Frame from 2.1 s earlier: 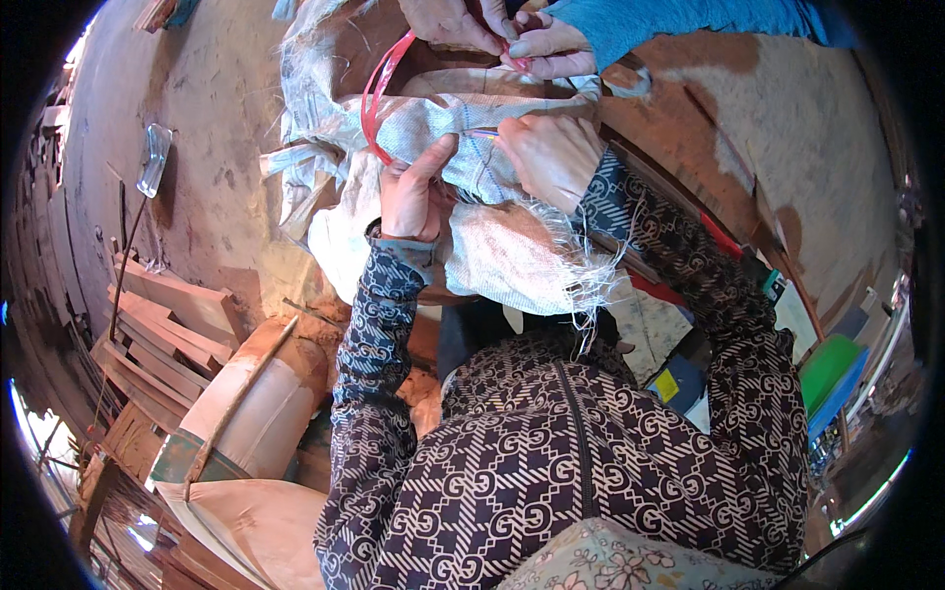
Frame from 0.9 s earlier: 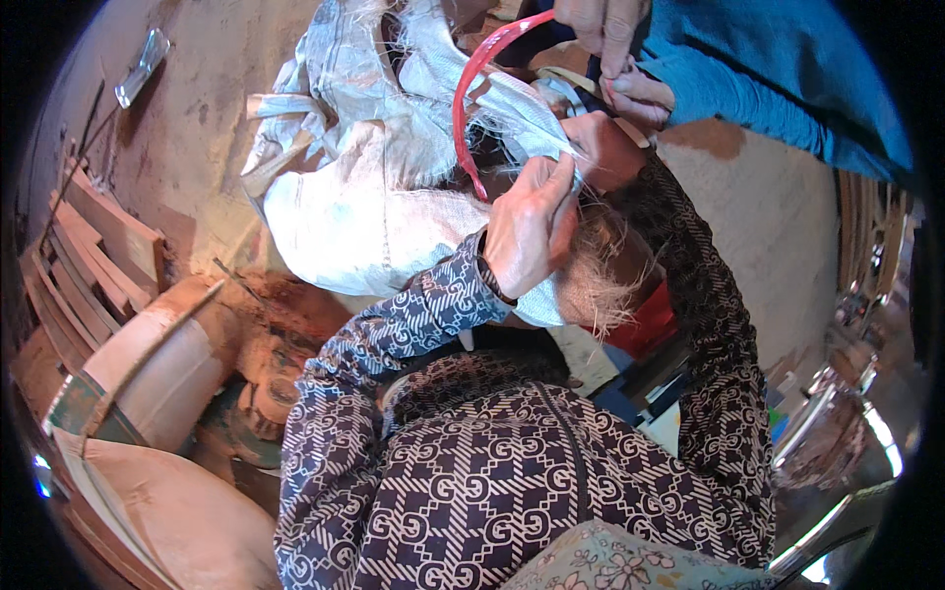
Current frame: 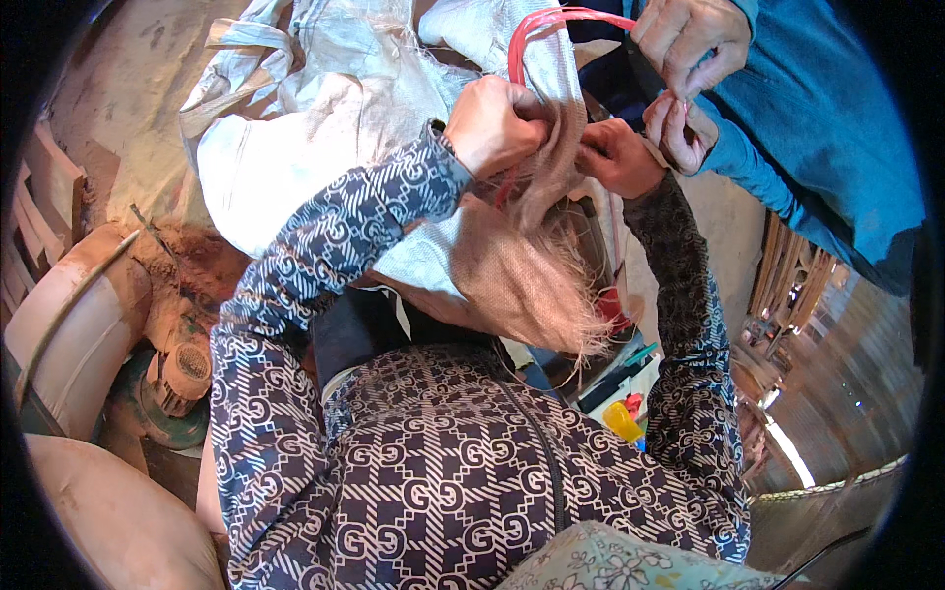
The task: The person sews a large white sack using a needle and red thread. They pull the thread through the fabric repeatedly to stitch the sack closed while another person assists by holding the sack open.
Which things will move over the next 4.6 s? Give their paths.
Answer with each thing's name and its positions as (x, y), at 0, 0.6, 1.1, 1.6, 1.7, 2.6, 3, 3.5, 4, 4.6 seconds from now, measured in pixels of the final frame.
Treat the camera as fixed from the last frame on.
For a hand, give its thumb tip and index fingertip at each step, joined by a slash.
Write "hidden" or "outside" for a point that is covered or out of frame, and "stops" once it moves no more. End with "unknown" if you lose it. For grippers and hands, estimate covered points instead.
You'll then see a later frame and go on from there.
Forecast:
large white woven sack: (391, 133) (404, 118) (423, 123) (380, 103) (374, 101) (361, 104) (365, 90) (382, 118) (335, 87) (374, 84)
yellow and blue striped pencil: hidden hidden (548, 136) (546, 167) (545, 173) (541, 226) (511, 233) (490, 243) (492, 243) (428, 192)
left hand: (543, 122)/(535, 119) (557, 137)/(570, 134) (526, 127)/(526, 111) (479, 108)/(479, 106) (475, 101)/(470, 102) (414, 89)/(424, 83) (384, 86)/(395, 82) (376, 84)/(384, 81) (389, 91)/(396, 89) (442, 111)/(445, 109)
right hand: (565, 156)/(555, 156) (574, 155)/(566, 175) (568, 157)/(569, 144) (491, 120)/(500, 120) (488, 117)/(498, 115) (556, 246)/(557, 247) (528, 250)/(529, 250) (506, 259)/(509, 259) (508, 261)/(512, 260) (461, 206)/(468, 199)

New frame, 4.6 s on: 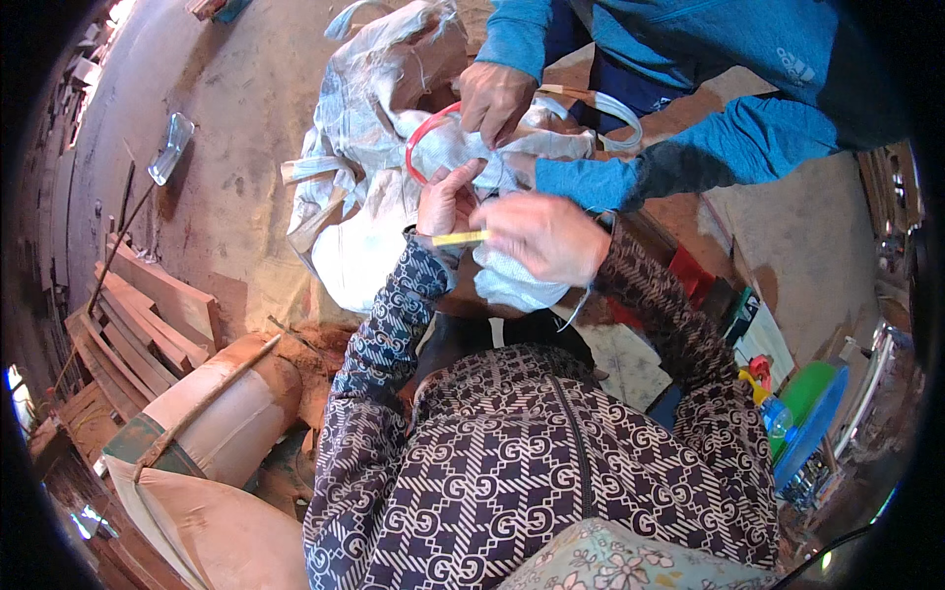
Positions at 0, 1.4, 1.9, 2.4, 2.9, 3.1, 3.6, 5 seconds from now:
large white woven sack: (406, 170) (419, 193) (461, 187) (473, 177) (477, 172) (480, 170) (495, 164) (495, 126)
red plastic string: (413, 140) (449, 233) (472, 185) (509, 131) (559, 203) (563, 207) (622, 263) (673, 287)
yellow and blue striped pencil: (464, 237) (552, 250) (560, 268) (681, 273) (597, 225) (588, 224) (639, 304) (682, 345)
left hand: (469, 168)/(473, 165) (429, 230)/(444, 241) (445, 168)/(445, 160) (458, 208)/(465, 200) (361, 191)/(375, 185) (378, 218)/(387, 203) (415, 227)/(429, 219) (504, 158)/(504, 153)
right hand: (493, 239)/(502, 232) (538, 268)/(535, 262) (550, 269)/(551, 266) (662, 273)/(638, 271) (565, 232)/(588, 214) (560, 230)/(574, 220) (618, 311)/(620, 313) (659, 355)/(658, 360)

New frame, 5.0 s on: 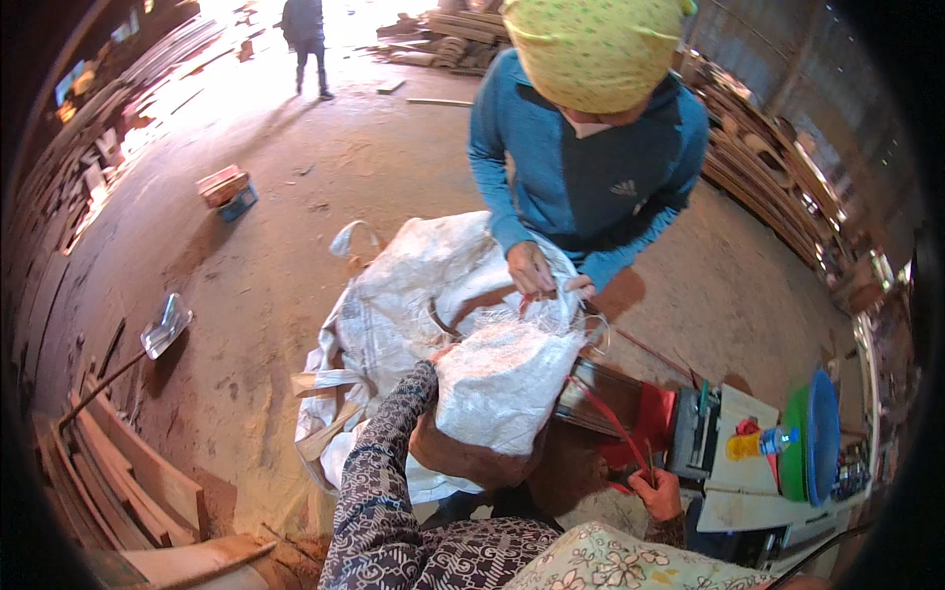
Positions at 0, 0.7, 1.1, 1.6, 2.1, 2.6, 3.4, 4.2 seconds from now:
large white woven sack: (443, 347) (426, 382) (433, 386) (448, 382) (446, 383) (443, 388) (432, 390) (428, 388)
red plastic string: (613, 420) (597, 406) (594, 398) (597, 407) (527, 449) (566, 425) (592, 344) (476, 440)
yellow and blue striped pencil: (650, 462) (668, 430) (651, 438) (665, 443) (539, 519) (636, 446) (693, 315) (480, 501)
left hand: (455, 373)/(455, 369) (305, 433)/(305, 426) (341, 417)/(348, 376) (437, 384)/(440, 373) (424, 389)/(427, 384) (423, 389)/(421, 378) (428, 416)/(425, 418) (379, 243)/(402, 256)
right hand: (633, 479)/(635, 484) (650, 446)/(649, 449) (634, 451)/(630, 453) (645, 452)/(646, 455) (545, 524)/(535, 513) (597, 465)/(590, 465) (651, 351)/(637, 331) (491, 517)/(484, 504)

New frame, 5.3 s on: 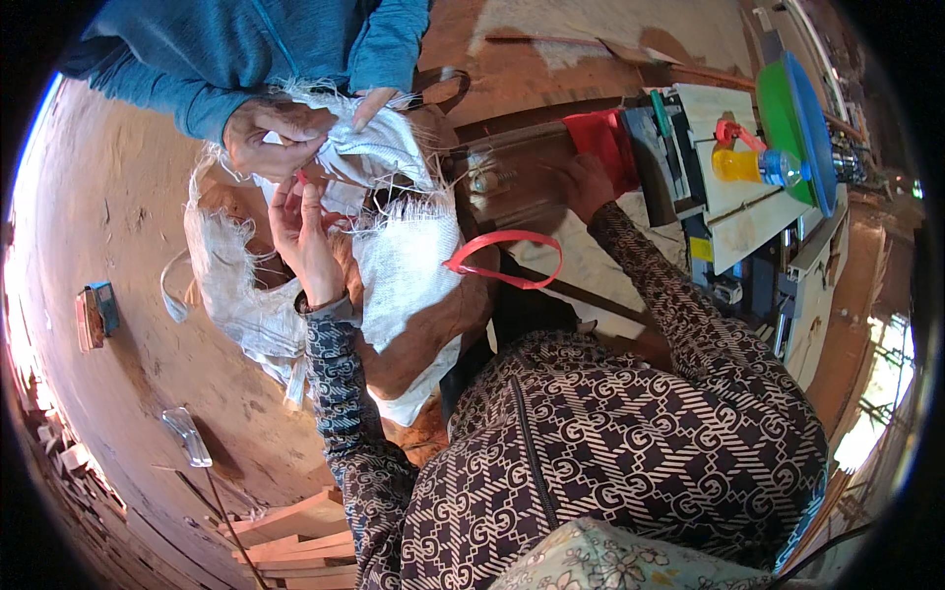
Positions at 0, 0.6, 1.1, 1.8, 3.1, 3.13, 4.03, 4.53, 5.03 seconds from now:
red plastic string: (502, 239) (298, 208) (313, 263) (299, 251) (356, 284) (357, 288) (383, 242) (360, 254) (385, 218)
left hand: (305, 188)/(299, 176) (300, 221)/(317, 221) (268, 218)/(266, 217) (341, 308)/(357, 319) (376, 290)/(338, 285) (383, 292)/(338, 275) (418, 272)/(435, 272) (415, 265)/(432, 267) (365, 210)/(379, 216)
right hand: (562, 176)/(564, 161) (504, 126)/(496, 120) (346, 287)/(326, 284) (353, 301)/(314, 297) (436, 228)/(428, 259) (435, 232)/(427, 262) (451, 291)/(413, 265) (443, 284)/(414, 258) (351, 186)/(349, 177)

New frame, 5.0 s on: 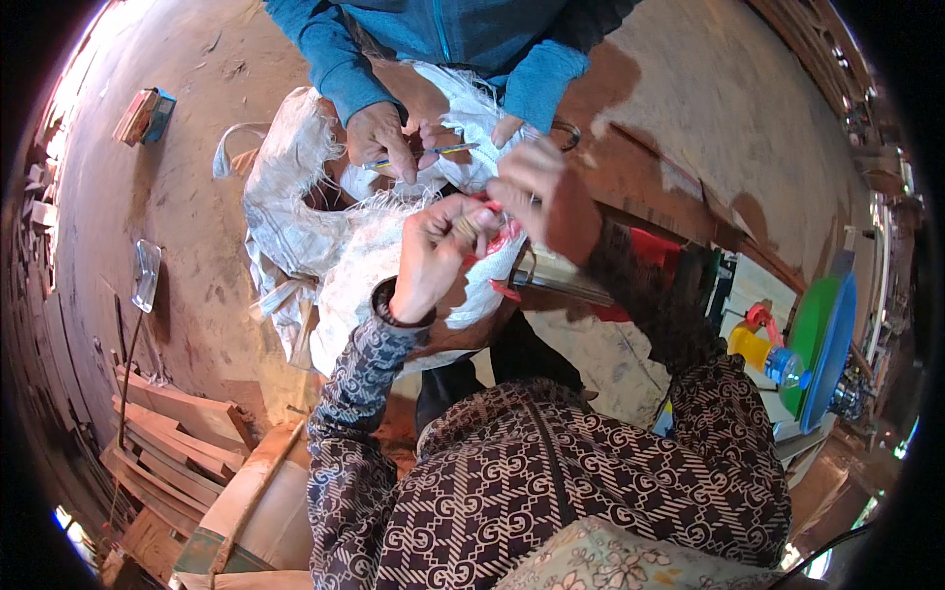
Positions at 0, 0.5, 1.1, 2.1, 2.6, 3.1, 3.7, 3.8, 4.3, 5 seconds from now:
large white woven sack: (369, 236) (358, 234) (347, 244) (387, 250) (392, 257) (392, 253) (392, 252) (391, 255) (387, 264) (371, 274)
red plastic string: (499, 233) (477, 256) (524, 299) (515, 226) (525, 229) (528, 231) (521, 233) (522, 235) (509, 237) (495, 241)
left hand: (489, 217)/(493, 227) (468, 262)/(476, 265) (521, 303)/(522, 292) (500, 197)/(506, 200) (516, 203)/(516, 191) (515, 203)/(514, 194) (496, 199)/(496, 197) (500, 210)/(498, 205) (488, 221)/(489, 211) (475, 221)/(476, 212)
right hand: (496, 191)/(496, 181) (505, 120)/(511, 100) (540, 175)/(538, 123) (537, 211)/(539, 189) (539, 215)/(540, 193) (538, 204)/(538, 182) (535, 212)/(540, 196) (535, 213)/(539, 196) (523, 211)/(528, 198) (508, 203)/(508, 195)

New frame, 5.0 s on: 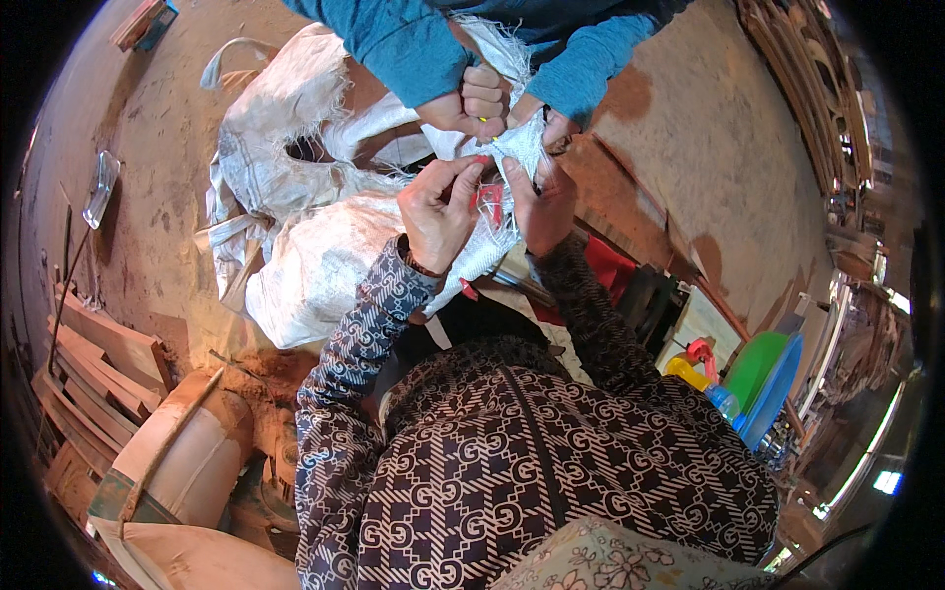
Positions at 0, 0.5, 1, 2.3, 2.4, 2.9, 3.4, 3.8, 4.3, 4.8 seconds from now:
red plastic string: (490, 198) (490, 200) (493, 204) (492, 210) (492, 210) (498, 209) (501, 211) (480, 288) (435, 223) (440, 228)
left hand: (475, 172)/(478, 164) (476, 174)/(479, 166) (471, 168)/(470, 161) (476, 178)/(476, 167) (480, 178)/(480, 168) (482, 179)/(479, 167) (493, 183)/(494, 171) (493, 168)/(484, 177) (420, 166)/(431, 158) (419, 169)/(430, 159)
right hand: (511, 164)/(512, 157) (509, 173)/(515, 152) (516, 178)/(520, 155) (520, 191)/(519, 183) (518, 190)/(519, 183) (519, 193)/(521, 183) (515, 199)/(520, 184) (479, 216)/(482, 192) (483, 174)/(476, 139) (465, 180)/(462, 169)

